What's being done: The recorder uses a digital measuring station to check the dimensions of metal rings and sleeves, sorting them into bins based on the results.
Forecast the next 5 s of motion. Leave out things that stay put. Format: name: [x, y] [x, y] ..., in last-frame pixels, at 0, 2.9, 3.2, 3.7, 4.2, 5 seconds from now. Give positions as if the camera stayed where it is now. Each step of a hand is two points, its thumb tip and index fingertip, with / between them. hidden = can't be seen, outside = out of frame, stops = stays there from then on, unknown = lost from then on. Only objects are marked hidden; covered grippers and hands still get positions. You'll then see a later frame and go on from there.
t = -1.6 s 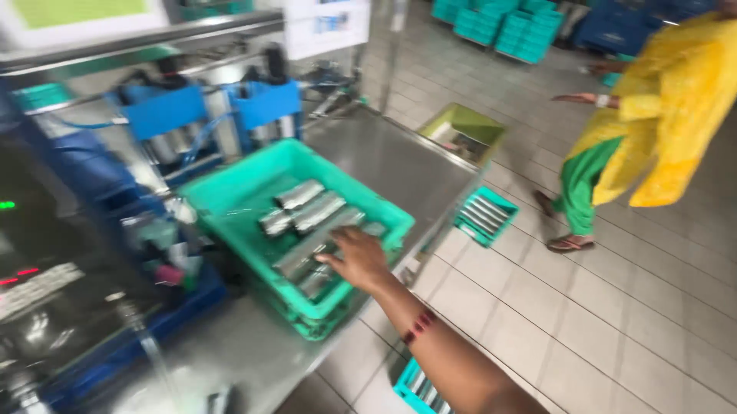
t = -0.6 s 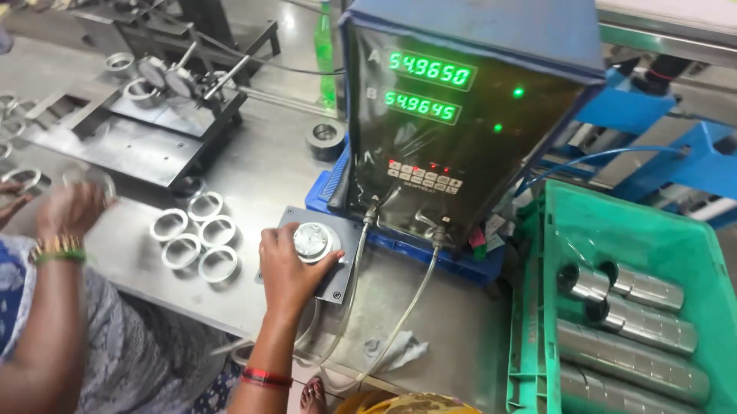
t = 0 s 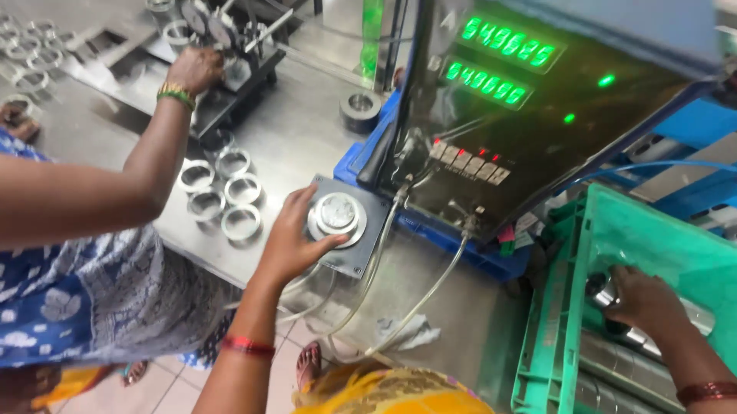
shiny metal ring: [336, 214] [347, 210] [347, 210] [320, 201] [292, 175] [263, 218]
shiny metal ring: hidden hidden hidden [613, 286] [420, 229] [347, 204]
left hand: [344, 238]/[313, 183] [270, 180]/[254, 162] [278, 197]/[269, 182] [325, 234]/[327, 168] [316, 211]/[305, 145] [287, 241]/[269, 195]
right hand: [608, 317]/[613, 284] outside [615, 304]/[629, 273] [598, 294]/[619, 276] [416, 268]/[416, 206] [329, 226]/[344, 181]

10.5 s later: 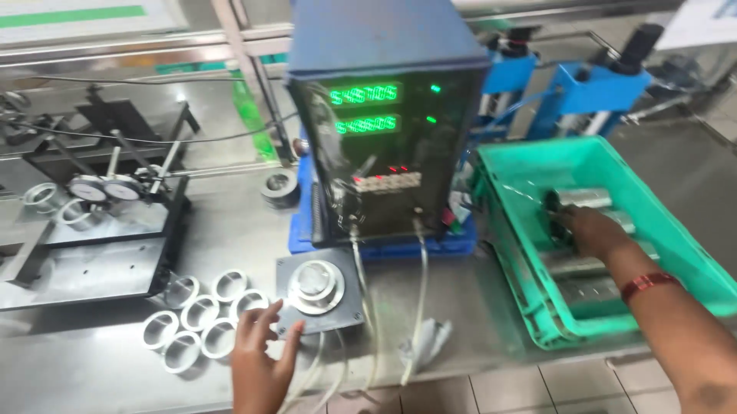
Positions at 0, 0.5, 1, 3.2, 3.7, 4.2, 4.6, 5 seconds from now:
shiny metal ring: [314, 283] [303, 282] [279, 273] hidden hidden hidden [215, 318] [215, 318]
shiny metal ring: hidden hidden [419, 241] hidden hidden [302, 302] stops
left hand: [302, 325]/[279, 301] [319, 295]/[280, 256] [303, 286]/[257, 241] unknown
right hand: [577, 238]/[547, 213] [545, 211]/[539, 201] [424, 273]/[398, 220] outside outside [554, 260]/[532, 238] [518, 240]/[511, 223] [567, 219]/[569, 188]

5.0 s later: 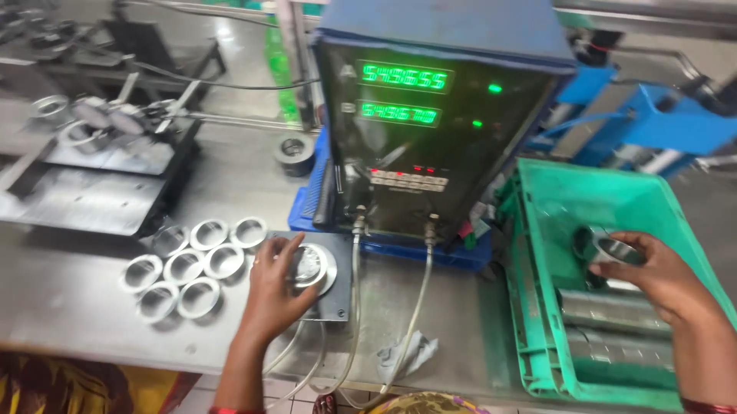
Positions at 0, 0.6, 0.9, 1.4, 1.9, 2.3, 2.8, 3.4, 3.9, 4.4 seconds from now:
shiny metal ring: [306, 265] [280, 239] [203, 277] [236, 287] [246, 245] stops
shiny metal ring: [616, 258] [392, 263] [308, 245] [301, 253] [304, 262] [299, 263] [302, 260] [260, 230] [232, 310] [219, 288]
shiny metal ring: hidden hidden hidden hidden hidden hidden hidden [334, 245] [299, 254] [299, 263]
left hand: [316, 289]/[298, 235] [295, 265]/[267, 204] [227, 292]/[193, 248] [253, 308]/[238, 265] [259, 277]/[253, 237] [311, 283]/[279, 233] [239, 261]/[219, 238] [272, 255]/[231, 204] [246, 321]/[209, 288] [236, 303]/[205, 270]
right hand: [592, 270]/[607, 239] [368, 297]/[366, 238] [278, 272]/[285, 223] [273, 272]/[281, 225] [496, 256]/[497, 235] [555, 301]/[542, 269] [550, 287]/[546, 252] [309, 284]/[303, 230] [280, 281]/[278, 231] [574, 312]/[559, 277]

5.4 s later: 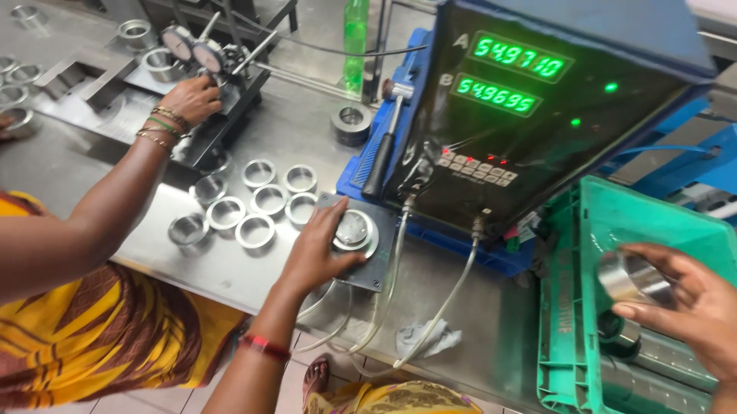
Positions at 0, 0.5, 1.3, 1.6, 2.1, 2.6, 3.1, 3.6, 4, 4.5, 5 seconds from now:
shiny metal ring: [351, 230] [280, 226] [256, 262] stops
shiny metal ring: [633, 279] [360, 222] [363, 232] [363, 232] [350, 229] [296, 202] [220, 240] [207, 227] stops
shiny metal ring: hidden [593, 325] [622, 335] [622, 328] [679, 284] [353, 226] [351, 221] [355, 229] [355, 229] [352, 226] [357, 230]
shiny metal ring: hidden hidden hidden hidden hidden hidden hidden hidden hidden [668, 315] [519, 259]
left hand: [366, 263]/[346, 197] [302, 244]/[267, 192] [347, 248]/[320, 207] [345, 249]/[321, 189] [368, 254]/[344, 193] [317, 225]/[279, 171] [247, 243]/[207, 225] [316, 231]/[276, 197] [350, 255]/[331, 195] [372, 254]/[344, 194] [372, 258]/[353, 197]
right hand: [618, 309]/[628, 256] [342, 248]/[353, 201] [632, 359]/[621, 314] [633, 343]/[618, 300] [644, 307]/[672, 264] [344, 254]/[352, 202] [352, 254]/[361, 197] [647, 373]/[631, 329] [644, 358]/[619, 323] [649, 336]/[657, 293] [522, 295]/[515, 229]

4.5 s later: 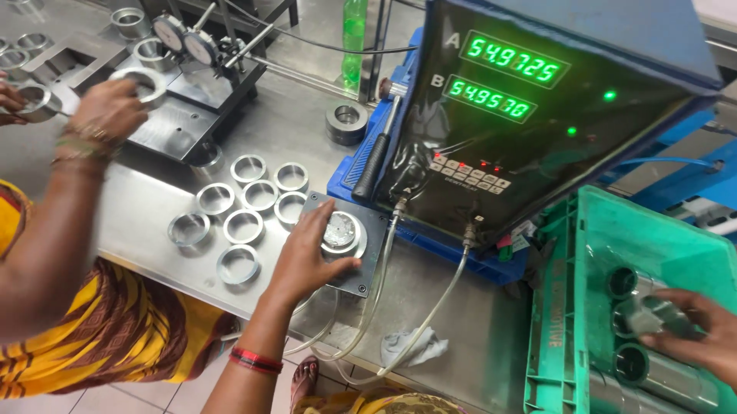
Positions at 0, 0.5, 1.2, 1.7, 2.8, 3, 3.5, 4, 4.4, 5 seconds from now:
shiny metal ring: [339, 231] [344, 236] [342, 232] [185, 261] [172, 211] stops
shiny metal ring: [662, 321] [511, 267] [457, 266] [326, 227] [352, 242] [349, 235] [333, 234] [212, 230] [195, 233] [194, 229]
shiny metal ring: hidden hidden hidden hidden hidden hidden [621, 271] [340, 231] [348, 236] [348, 236]
left hand: [360, 261]/[330, 199] [360, 265]/[340, 202] [356, 256]/[332, 190] [216, 262]/[158, 239] [341, 243]/[317, 210] [375, 264]/[337, 211] [344, 260]/[324, 199] [239, 241]/[191, 206] [221, 241]/[186, 223] [261, 214]/[252, 192]
right hand: [643, 342]/[651, 298] [513, 307]/[507, 236] [448, 297]/[447, 239] [315, 254]/[317, 203] [592, 376]/[578, 317] [591, 350]/[579, 308] [611, 302]/[620, 245] [310, 257]/[324, 209] [335, 265]/[348, 212] [614, 375]/[613, 331]

